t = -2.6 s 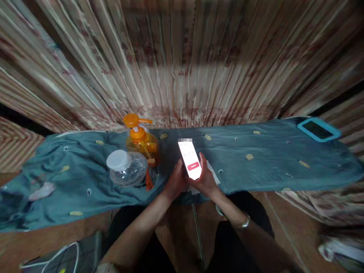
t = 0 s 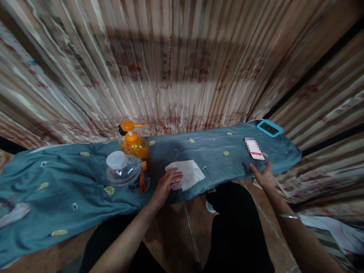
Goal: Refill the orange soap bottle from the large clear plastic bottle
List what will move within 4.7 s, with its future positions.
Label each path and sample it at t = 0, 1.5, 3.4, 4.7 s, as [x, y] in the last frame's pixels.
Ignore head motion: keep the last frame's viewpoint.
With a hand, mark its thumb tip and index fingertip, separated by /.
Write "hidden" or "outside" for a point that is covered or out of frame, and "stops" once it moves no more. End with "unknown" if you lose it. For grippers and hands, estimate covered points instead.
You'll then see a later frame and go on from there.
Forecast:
large clear plastic bottle: [128, 173] [129, 172] [136, 178] [140, 180]
white bottle cap: [116, 159] [122, 159] [122, 171] [121, 176]
left hand: [173, 171]/[178, 170] [146, 181]/[123, 171] [152, 181]/[132, 170] [153, 184]/[133, 169]
right hand: [249, 164]/[263, 159] [204, 200]/[205, 188] [113, 177]/[128, 154] [129, 173]/[134, 164]

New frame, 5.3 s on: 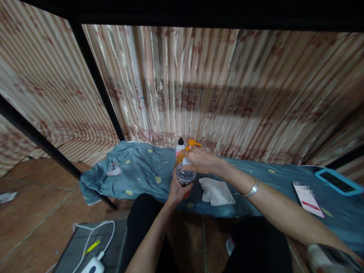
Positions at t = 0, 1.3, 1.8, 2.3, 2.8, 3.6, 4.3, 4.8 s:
white bottle cap: [186, 161] [186, 161] [191, 157] [212, 175] [233, 186] [235, 186] stops
right hand: [182, 168]/[182, 156] [182, 167]/[187, 161] [192, 163]/[186, 157] [207, 181]/[208, 176] [230, 186]/[231, 185] [232, 186]/[235, 182] [225, 180]/[233, 176] [184, 154]/[187, 148]

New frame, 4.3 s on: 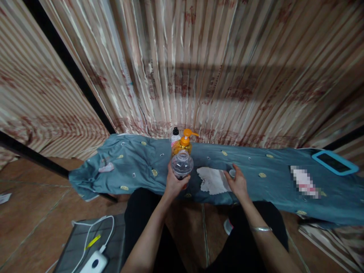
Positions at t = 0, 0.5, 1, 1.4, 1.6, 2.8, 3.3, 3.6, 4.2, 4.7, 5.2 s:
orange soap bottle: [181, 149] [180, 147] [202, 151] [220, 166] [222, 167] [215, 167] stops
orange pump dispenser top: [187, 136] [187, 135] [214, 129] [233, 144] [236, 145] [223, 147] stops
left hand: [189, 176]/[175, 160] [189, 176]/[174, 160] [188, 173]/[175, 158] [189, 170]/[172, 154] [188, 179]/[165, 162] [219, 174]/[206, 159] stops
right hand: [223, 169]/[231, 163] [179, 145]/[182, 139] [202, 139]/[206, 138] [221, 154]/[223, 150] [223, 155]/[224, 151] [209, 157]/[214, 150] [211, 156]/[217, 151] [212, 159]/[214, 150] [210, 157]/[219, 152] [211, 158]/[217, 152] [212, 158]/[216, 152]

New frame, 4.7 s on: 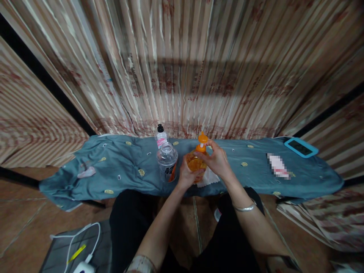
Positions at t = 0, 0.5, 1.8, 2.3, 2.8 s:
orange pump dispenser top: [202, 141] [202, 142] [217, 126] [224, 120] [256, 119]
right hand: [194, 153]/[200, 147] [195, 153]/[199, 147] [208, 140]/[208, 135] [212, 132]/[214, 128] [239, 129]/[244, 127]

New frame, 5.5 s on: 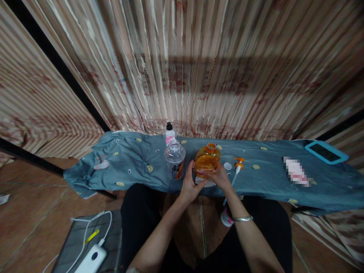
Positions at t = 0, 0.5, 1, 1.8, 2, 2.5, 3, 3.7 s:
large clear plastic bottle: [175, 160] [175, 160] [174, 157] [206, 183] [217, 189] [239, 199] [232, 204] [241, 200]
orange soap bottle: [207, 160] [213, 159] [213, 159] [216, 154] [216, 154] [216, 154] [214, 156] [212, 155]
left hand: [206, 182]/[193, 162] [178, 184]/[172, 178] [183, 167]/[165, 151] [219, 200]/[207, 176] [229, 212]/[216, 175] [207, 168]/[192, 141] [211, 170]/[208, 155] [212, 169]/[206, 153]
right hand: [201, 166]/[204, 160] [203, 167]/[210, 159] [210, 175]/[227, 161] [220, 191]/[205, 188] [226, 198]/[216, 195] [247, 212]/[226, 205] [243, 215]/[223, 209] [256, 218]/[238, 210]

